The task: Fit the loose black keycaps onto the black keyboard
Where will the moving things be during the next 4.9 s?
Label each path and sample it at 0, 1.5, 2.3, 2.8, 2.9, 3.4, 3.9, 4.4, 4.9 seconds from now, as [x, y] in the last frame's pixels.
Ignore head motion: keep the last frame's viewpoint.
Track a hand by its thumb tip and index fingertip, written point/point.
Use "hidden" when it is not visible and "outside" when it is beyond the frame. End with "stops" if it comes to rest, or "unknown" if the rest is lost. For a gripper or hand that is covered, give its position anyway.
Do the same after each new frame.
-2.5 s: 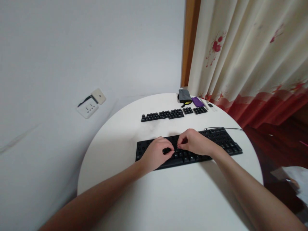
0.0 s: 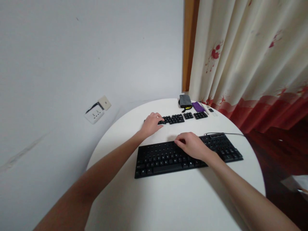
black keycap: hidden hidden [171, 128] [170, 129] [170, 130] [164, 132] [168, 143] [176, 152] [175, 151]
black keycap: hidden hidden [174, 128] [175, 129] [174, 129] [176, 129] [178, 129] [180, 130] [180, 131]
left hand: [162, 125]/[164, 122] [173, 124]/[173, 121] [172, 129]/[174, 126] [173, 130]/[174, 130] [173, 132]/[174, 131] [166, 130]/[165, 131] [170, 146]/[172, 141] [177, 157]/[179, 151] [174, 155]/[178, 150]
right hand: [176, 141]/[176, 146] [178, 139]/[178, 144] [183, 134]/[181, 137] [178, 135]/[176, 132] [175, 136]/[173, 130] [174, 135]/[170, 133] [178, 133]/[177, 137] [180, 131]/[177, 127] [181, 134]/[179, 132]

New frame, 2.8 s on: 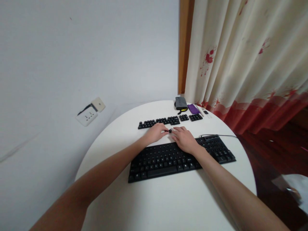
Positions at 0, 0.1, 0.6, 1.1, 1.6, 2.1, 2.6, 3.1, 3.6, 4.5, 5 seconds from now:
black keycap: [166, 132] [166, 132] [159, 134] [163, 145] [171, 155] [170, 154] [176, 157] [176, 157] [176, 158] hidden hidden
black keycap: [170, 131] [170, 131] [171, 132] [173, 132] [175, 132] [175, 134] [176, 134] [176, 133] [175, 134] [180, 153] [180, 156]
left hand: [168, 133]/[169, 132] [168, 134]/[169, 134] [161, 133]/[161, 133] [165, 149]/[167, 144] [172, 160]/[174, 154] [169, 158]/[173, 152] [177, 159]/[179, 156] [177, 158]/[179, 156] [176, 158]/[179, 159] [176, 161]/[179, 161] [175, 160]/[179, 159]
right hand: [173, 137]/[171, 134] [171, 138]/[169, 133] [169, 138]/[166, 135] [173, 136]/[172, 140] [175, 134]/[172, 130] [176, 136]/[173, 135] [175, 137]/[174, 134] [175, 136]/[175, 133] [175, 137]/[174, 135] [183, 154]/[181, 155] [185, 156]/[180, 160]

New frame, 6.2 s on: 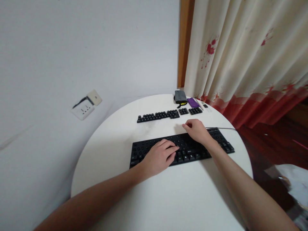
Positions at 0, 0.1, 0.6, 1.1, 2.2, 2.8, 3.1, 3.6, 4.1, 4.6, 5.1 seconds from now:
black keycap: hidden hidden hidden hidden [174, 126] [184, 145] [186, 148] hidden hidden hidden hidden
wide black keycap: hidden hidden hidden hidden [181, 125] [183, 123] [183, 123] [191, 139] [191, 145] [193, 144] hidden
left hand: [175, 153]/[181, 149] [176, 153]/[181, 150] [171, 123]/[175, 119] [174, 119]/[175, 117] [175, 127]/[177, 127] [186, 146]/[186, 146] [188, 148]/[187, 150] [187, 151]/[188, 153] [186, 148]/[190, 145] [188, 153]/[192, 148] [187, 151]/[192, 145]
right hand: [184, 125]/[186, 130] [184, 125]/[186, 130] [186, 122]/[187, 127] [186, 122]/[187, 126] [184, 127]/[183, 126] [185, 125]/[185, 125] [185, 125]/[184, 123] [195, 141]/[190, 140] [195, 149]/[191, 147] [195, 144]/[196, 143] [194, 138]/[197, 137]

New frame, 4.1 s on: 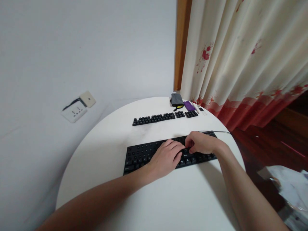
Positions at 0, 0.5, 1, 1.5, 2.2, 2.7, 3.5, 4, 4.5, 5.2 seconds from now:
black keycap: hidden hidden hidden hidden hidden hidden [179, 131] [180, 128] [209, 143] hidden
black keycap: hidden hidden hidden hidden hidden hidden [182, 129] [192, 125] [216, 139] [214, 143]
left hand: [182, 153]/[187, 149] [184, 157]/[189, 153] [184, 156]/[189, 149] [184, 157]/[188, 150] [184, 157]/[188, 151] [184, 157]/[187, 151] [175, 136]/[177, 133] [181, 130]/[181, 130] [211, 143]/[212, 143] [213, 146]/[211, 148]
right hand: [192, 153]/[188, 151] [192, 148]/[192, 147] [190, 142]/[193, 141] [205, 119]/[202, 118] [195, 117]/[190, 114] [192, 118]/[188, 116] [188, 128]/[182, 126] [193, 125]/[190, 125] [216, 140]/[215, 140] [216, 144]/[212, 144]

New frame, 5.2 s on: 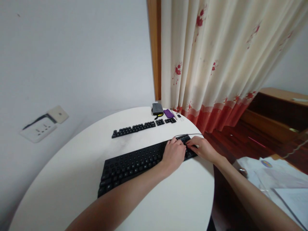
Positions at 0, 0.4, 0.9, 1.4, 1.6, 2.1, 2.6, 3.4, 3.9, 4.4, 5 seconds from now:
black keycap: hidden hidden hidden hidden hidden [174, 122] [174, 127] [190, 144] [190, 145] hidden hidden
right hand: [189, 146]/[187, 147] [189, 148]/[188, 149] [191, 147]/[187, 145] [192, 139]/[189, 138] [183, 128]/[180, 126] [174, 123]/[172, 122] [175, 127]/[174, 127] [191, 145]/[190, 147] [192, 147]/[192, 150] [183, 127]/[183, 126] [176, 122]/[176, 121]

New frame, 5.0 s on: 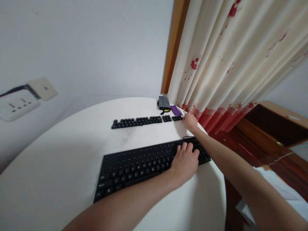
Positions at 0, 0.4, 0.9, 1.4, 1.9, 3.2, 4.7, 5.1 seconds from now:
black keycap: [184, 119] [200, 132] [207, 147] [205, 148] hidden hidden hidden hidden
wide black keycap: hidden hidden hidden hidden hidden [113, 128] [99, 143] [99, 146]
black keycap: hidden hidden hidden hidden hidden [118, 128] [118, 132] [115, 133]
left hand: [196, 157]/[196, 156] [197, 158]/[196, 156] [198, 157]/[197, 155] [198, 158]/[197, 156] [197, 157]/[198, 154] [92, 122]/[98, 120] [102, 143]/[104, 143] [102, 148]/[104, 147]
right hand: [184, 120]/[184, 120] [202, 134]/[200, 132] [206, 148]/[203, 146] [206, 149]/[203, 147] [206, 148]/[203, 148] [190, 160]/[192, 151] [121, 132]/[118, 132] [118, 133]/[116, 134]

